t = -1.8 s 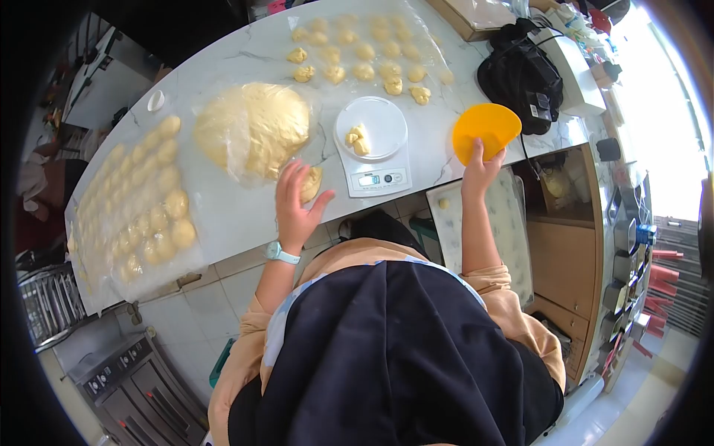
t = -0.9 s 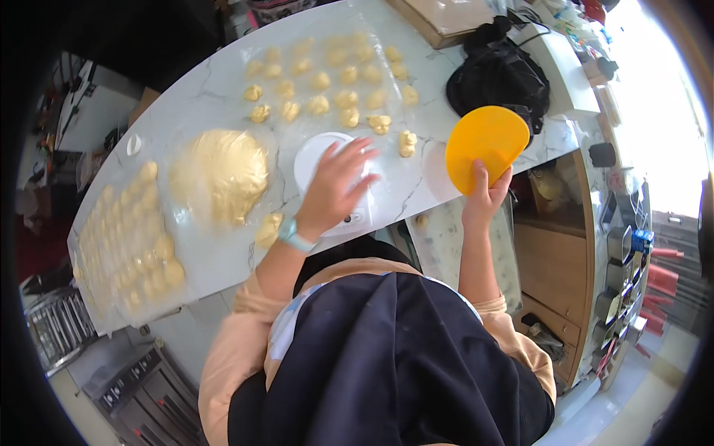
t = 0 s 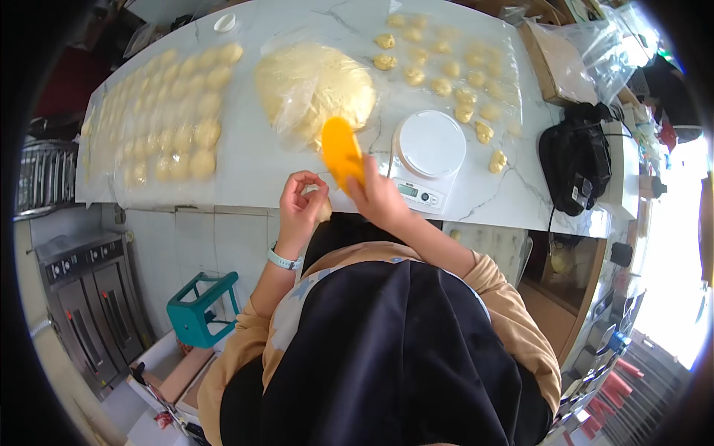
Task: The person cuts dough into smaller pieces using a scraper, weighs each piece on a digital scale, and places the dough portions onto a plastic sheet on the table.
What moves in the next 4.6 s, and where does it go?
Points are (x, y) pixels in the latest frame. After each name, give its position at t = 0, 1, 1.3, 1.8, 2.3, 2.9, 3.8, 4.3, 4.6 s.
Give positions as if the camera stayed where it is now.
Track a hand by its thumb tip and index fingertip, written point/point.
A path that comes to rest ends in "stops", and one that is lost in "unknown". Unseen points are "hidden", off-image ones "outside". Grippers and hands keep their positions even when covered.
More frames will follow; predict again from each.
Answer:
orange plastic dough scraper: (343, 154) (543, 189) (538, 181) (395, 161) (453, 160) (530, 173) (519, 151) (576, 195) (585, 236)
short chunk of dough: (324, 209) (351, 167) stops
small dough portion: hidden (429, 148) (429, 148) (368, 196) (402, 140) (432, 138) (432, 138) (458, 130) (488, 159)
left hand: (327, 187)/(321, 180) (350, 176)/(349, 153) (417, 162)/(441, 136) (372, 205)/(371, 191) (391, 134)/(394, 124) (452, 189)/(461, 180) (359, 189)/(353, 180) (459, 140)/(464, 126) (486, 165)/(489, 153)
right hand: (352, 182)/(360, 162) (535, 199)/(548, 198) (530, 196)/(545, 191) (404, 186)/(413, 162) (442, 187)/(463, 173) (521, 186)/(535, 182) (510, 169)/(526, 163) (566, 207)/(580, 207) (574, 246)/(585, 247)

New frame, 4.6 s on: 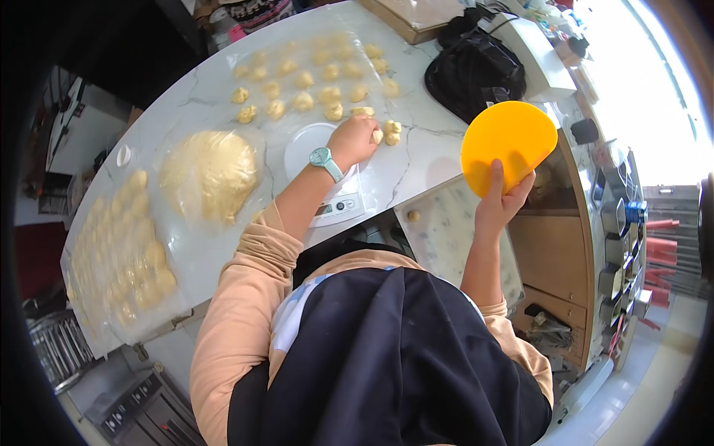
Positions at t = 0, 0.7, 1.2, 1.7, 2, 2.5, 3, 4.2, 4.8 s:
orange plastic dough scraper: (508, 144) (254, 207) (274, 200) (402, 137) (391, 127) (249, 216) (243, 234) (242, 239) (232, 236)
short chunk of dough: (253, 231) (248, 237) (250, 252) (250, 252) (241, 246) (251, 253) hidden hidden hidden
small lumpy dough portion: hidden hidden (262, 225) (316, 152) stops
left hand: (378, 143)/(375, 130) (273, 238)/(247, 229) (259, 242)/(255, 235) (276, 213)/(261, 204) (260, 239)/(246, 227) (268, 251)/(256, 247) (277, 254)/(269, 248) (257, 260)/(252, 258) (238, 255)/(230, 250)
right hand: (500, 162)/(517, 155) (278, 217)/(270, 198) (293, 221)/(292, 198) (401, 158)/(419, 140) (391, 149)/(408, 130) (271, 228)/(262, 205) (271, 249)/(264, 232) (271, 253)/(260, 232) (262, 251)/(257, 230)

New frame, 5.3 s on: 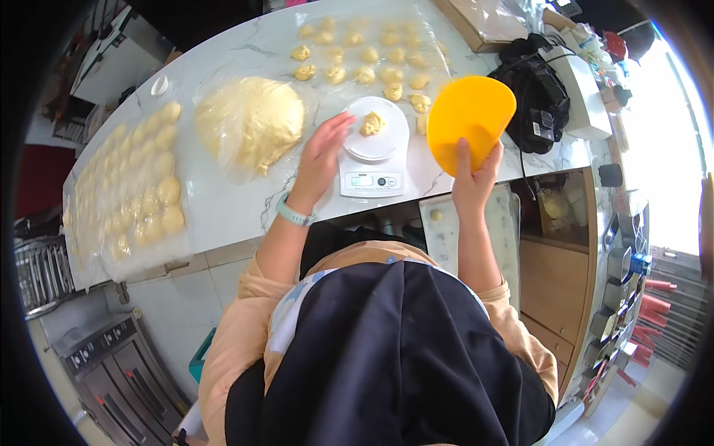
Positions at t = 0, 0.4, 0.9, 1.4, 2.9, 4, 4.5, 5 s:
orange plastic dough scraper: (470, 122) (501, 136) (492, 123) (520, 134) (455, 89) (188, 109) (190, 130) (191, 139)
small lumpy dough portion: (373, 124) (373, 124) (373, 124) (407, 117) hidden (446, 105) stops
clear plastic wrap: (248, 125) (248, 125) (248, 125) hidden (226, 131) (128, 116) stops
left hand: (346, 130)/(355, 119) (300, 196)/(298, 185) (323, 193)/(313, 163) (408, 120)/(414, 112) (233, 158)/(205, 163) (196, 123)/(192, 116) (202, 155)/(196, 135) (213, 175)/(207, 155)
right hand: (465, 140)/(481, 130) (495, 150)/(509, 145) (487, 140)/(501, 134) (517, 150)/(525, 146) (456, 108)/(470, 97) (187, 110)/(186, 94) (193, 134)/(189, 118) (197, 137)/(192, 123)

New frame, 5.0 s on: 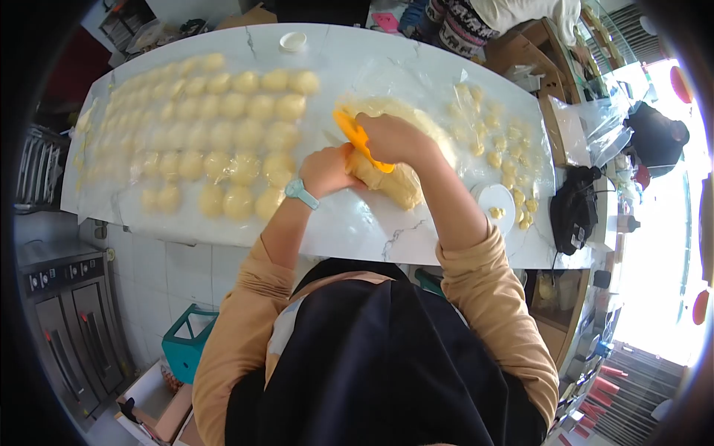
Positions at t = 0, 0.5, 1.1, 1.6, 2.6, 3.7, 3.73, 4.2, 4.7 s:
orange plastic dough scraper: (359, 138) (367, 170) (482, 231) (542, 273) (549, 272) (485, 240) (498, 240) (547, 276) (561, 269)
clear plastic wrap: (407, 117) (407, 117) (407, 117) (407, 117) (429, 166) (403, 157) stops
long strip of dough: (364, 171) (352, 195) (395, 252) (454, 220) (449, 228) (449, 228) (449, 228) (443, 223) (438, 218)
left hand: (361, 185)/(353, 159) (352, 217)/(343, 191) (407, 256)/(406, 246) (463, 255)/(453, 216) (392, 154)/(364, 140) (430, 238)/(426, 228) (445, 235)/(441, 225) (506, 220)/(505, 197) (431, 252)/(421, 238)
right hand: (373, 143)/(365, 121) (379, 197)/(382, 179) (463, 245)/(483, 239) (529, 281)/(540, 282) (535, 280)/(545, 281) (480, 259)/(489, 249) (491, 259)/(499, 250) (541, 286)/(546, 283) (555, 277)/(558, 275)

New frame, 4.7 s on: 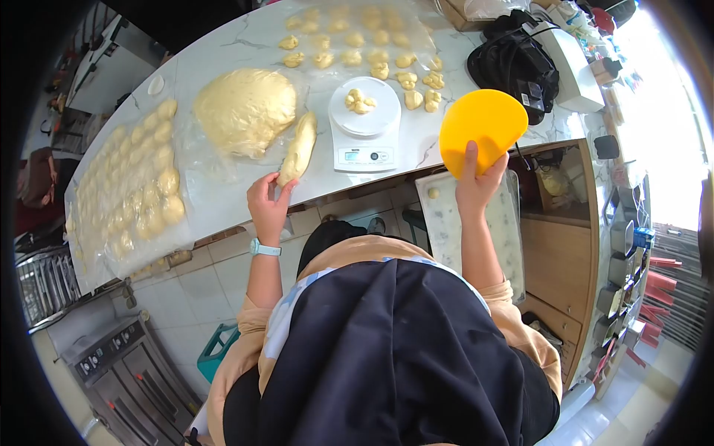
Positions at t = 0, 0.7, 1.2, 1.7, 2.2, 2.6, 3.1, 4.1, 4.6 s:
orange plastic dough scraper: (482, 130) (260, 175) (328, 147) (345, 132) (365, 139) (438, 114) (429, 98) (433, 119) (448, 92)
left hand: (297, 185)/(276, 177) (278, 196)/(272, 187) (328, 108)/(337, 87) (321, 184)/(321, 173) (292, 121)/(295, 114) (364, 109)/(355, 97) (348, 293)/(357, 270) (262, 306)/(261, 309) (342, 103)/(349, 98)
right hand: (474, 144)/(487, 142) (275, 200)/(278, 179) (322, 170)/(321, 156) (356, 150)/(359, 128) (362, 163)/(377, 143) (431, 132)/(450, 124) (419, 115)/(443, 102) (418, 135)/(443, 131) (435, 115)/(461, 106)

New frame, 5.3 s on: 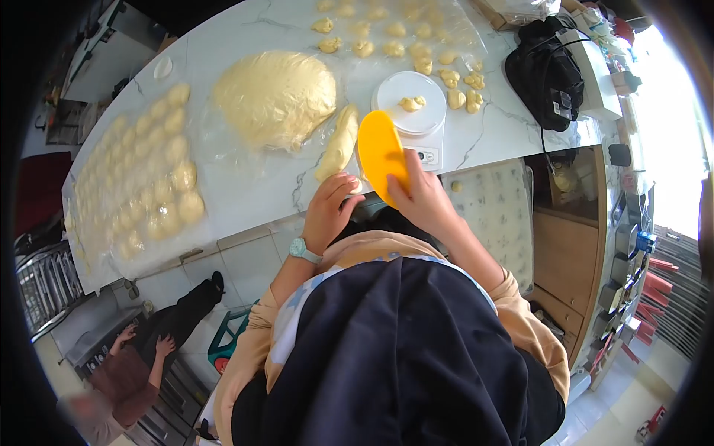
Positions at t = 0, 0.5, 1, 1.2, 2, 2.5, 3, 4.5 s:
orange plastic dough scraper: (383, 156) (396, 163) (497, 159) (503, 139) (536, 142) (543, 146) (553, 144) (483, 165)
cluster of small dough bits: (413, 104) (413, 104) (413, 104) (413, 104) (413, 104) (481, 117) (495, 133) (476, 129)
left hand: (356, 195)/(357, 185) (337, 133)/(336, 126) (367, 163)/(364, 163) (357, 181)/(359, 174) (367, 151)/(364, 140) (481, 125)/(482, 112) (435, 143)/(430, 112) (419, 128)/(419, 109)
right hand: (392, 181)/(399, 156) (392, 188)/(410, 170) (488, 175)/(507, 168) (494, 158)/(511, 150) (531, 157)/(542, 150) (539, 160)/(548, 154) (548, 156)/(557, 151) (490, 142)/(487, 132)

